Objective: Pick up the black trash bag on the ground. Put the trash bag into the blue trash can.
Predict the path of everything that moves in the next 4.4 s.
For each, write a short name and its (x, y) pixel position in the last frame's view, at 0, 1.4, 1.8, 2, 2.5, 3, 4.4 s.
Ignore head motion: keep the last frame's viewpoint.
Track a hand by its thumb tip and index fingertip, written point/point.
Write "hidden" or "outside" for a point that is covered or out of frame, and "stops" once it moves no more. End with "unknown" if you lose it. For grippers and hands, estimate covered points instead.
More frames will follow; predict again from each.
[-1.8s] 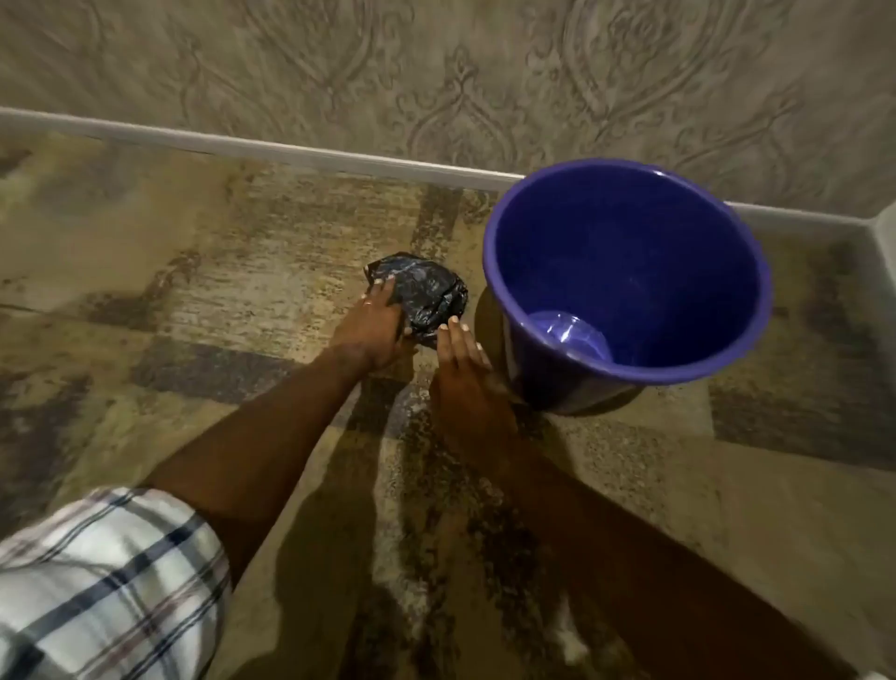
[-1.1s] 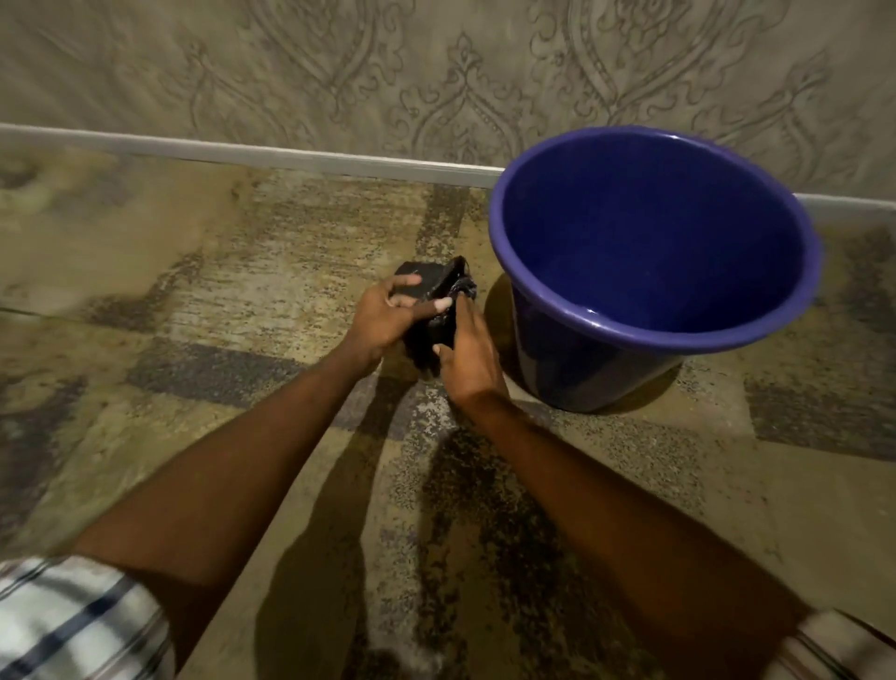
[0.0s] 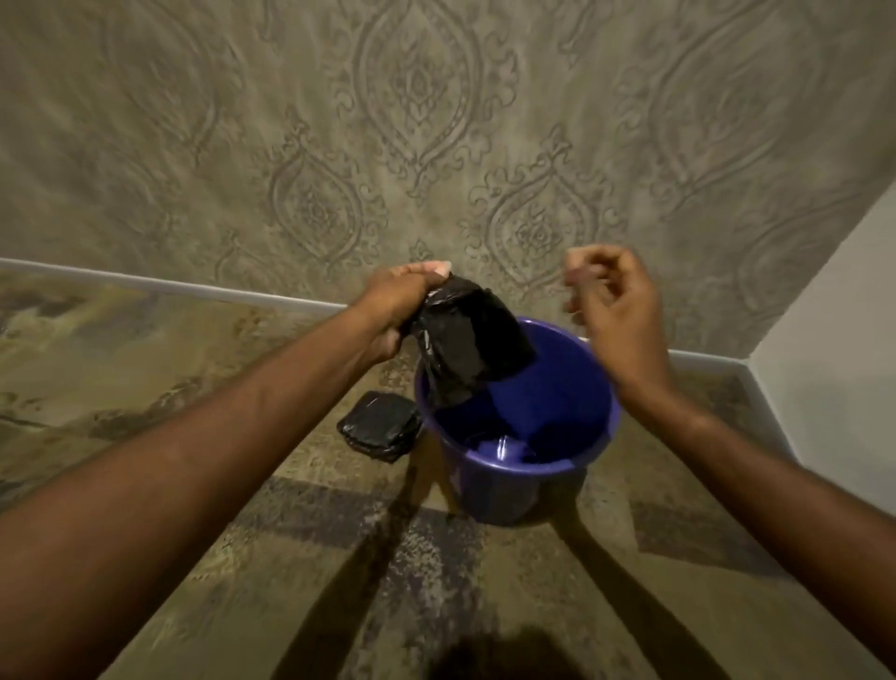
black plastic trash bag: (468, 341) (511, 369) (489, 361) (490, 381) (520, 394) (494, 387) (503, 394)
left hand: (450, 277)/(456, 269) (483, 322)/(489, 306) (457, 246)/(448, 263) (468, 260)/(450, 262) (427, 377)/(450, 341) (425, 383)/(429, 316) (420, 373)/(432, 339)
right hand: (570, 259)/(572, 262) (637, 328)/(621, 320) (570, 411)/(595, 423) (577, 414)/(592, 434) (641, 394)/(658, 372) (636, 383)/(602, 367) (600, 472)/(594, 444)

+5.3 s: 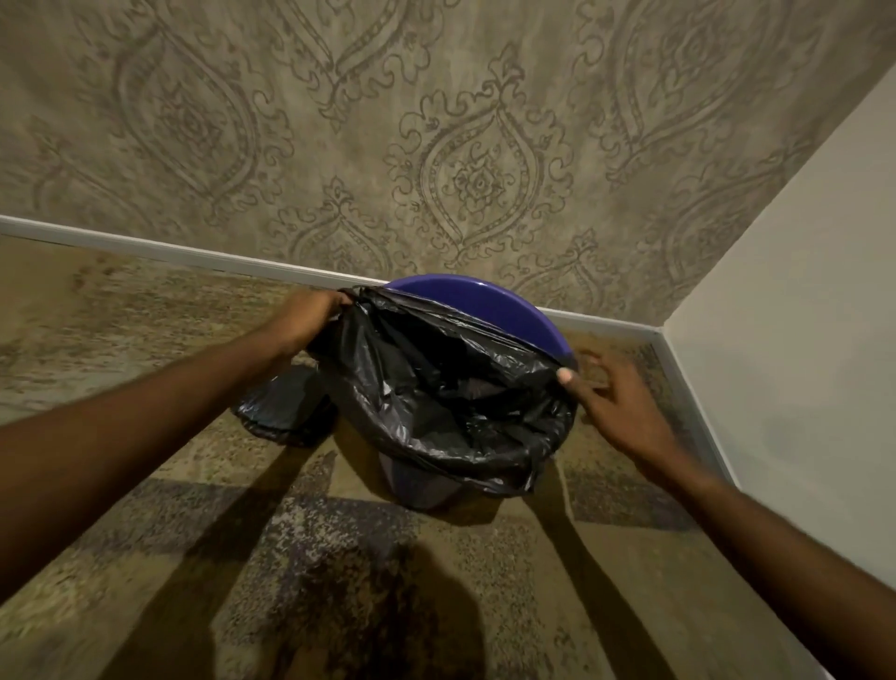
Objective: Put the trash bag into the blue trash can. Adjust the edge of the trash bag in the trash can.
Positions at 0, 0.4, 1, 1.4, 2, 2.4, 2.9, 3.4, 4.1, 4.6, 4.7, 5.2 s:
black plastic trash bag: (445, 391) (460, 374) (458, 379) (459, 390) (451, 370) (461, 365) (467, 382) (466, 376) (464, 375) (671, 280) (741, 257) (751, 261)
blue plastic trash can: (448, 400) (448, 400) (456, 393) (459, 398) (451, 393) (458, 399) (458, 399) (458, 399) (457, 398) (646, 317) (712, 297) (728, 290)
left hand: (345, 304)/(363, 312) (418, 278)/(376, 311) (421, 267)/(412, 263) (418, 296)/(417, 318) (389, 316)/(395, 279) (400, 316)/(397, 287) (426, 389)/(421, 375) (373, 334)/(375, 299) (358, 328)/(369, 327) (533, 222)/(538, 224) (598, 192)/(604, 196) (641, 231)/(648, 221)
right hand: (564, 366)/(560, 351) (575, 327)/(576, 342) (557, 337)/(552, 332) (549, 364)/(536, 366) (437, 313)/(421, 331) (406, 351)/(405, 367) (498, 448)/(486, 428) (465, 459)/(434, 429) (566, 389)/(558, 404) (771, 301)/(778, 311) (834, 280)/(841, 291) (827, 298)/(828, 305)

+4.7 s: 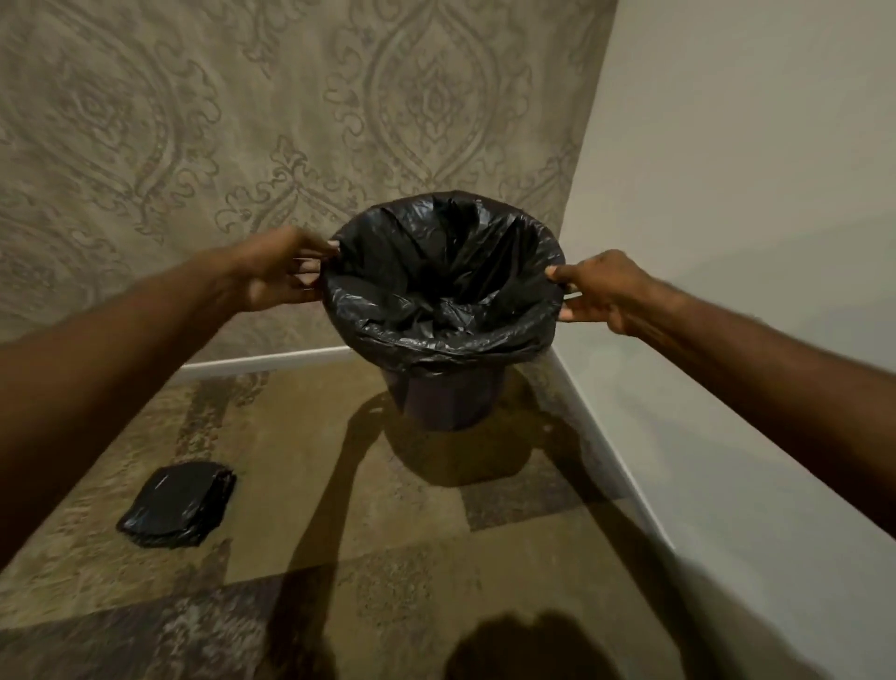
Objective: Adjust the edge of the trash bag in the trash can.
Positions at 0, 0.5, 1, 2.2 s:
black plastic trash bag: (444, 282) (518, 264) (518, 290) (528, 230)
blue plastic trash can: (444, 317) (514, 292) (514, 311) (522, 248)
left hand: (335, 254)/(344, 256) (438, 259)/(448, 248) (456, 285)/(464, 275) (508, 179)/(501, 151)
right hand: (546, 273)/(552, 281) (597, 275)/(596, 281) (587, 316)/(586, 312) (573, 212)/(590, 191)

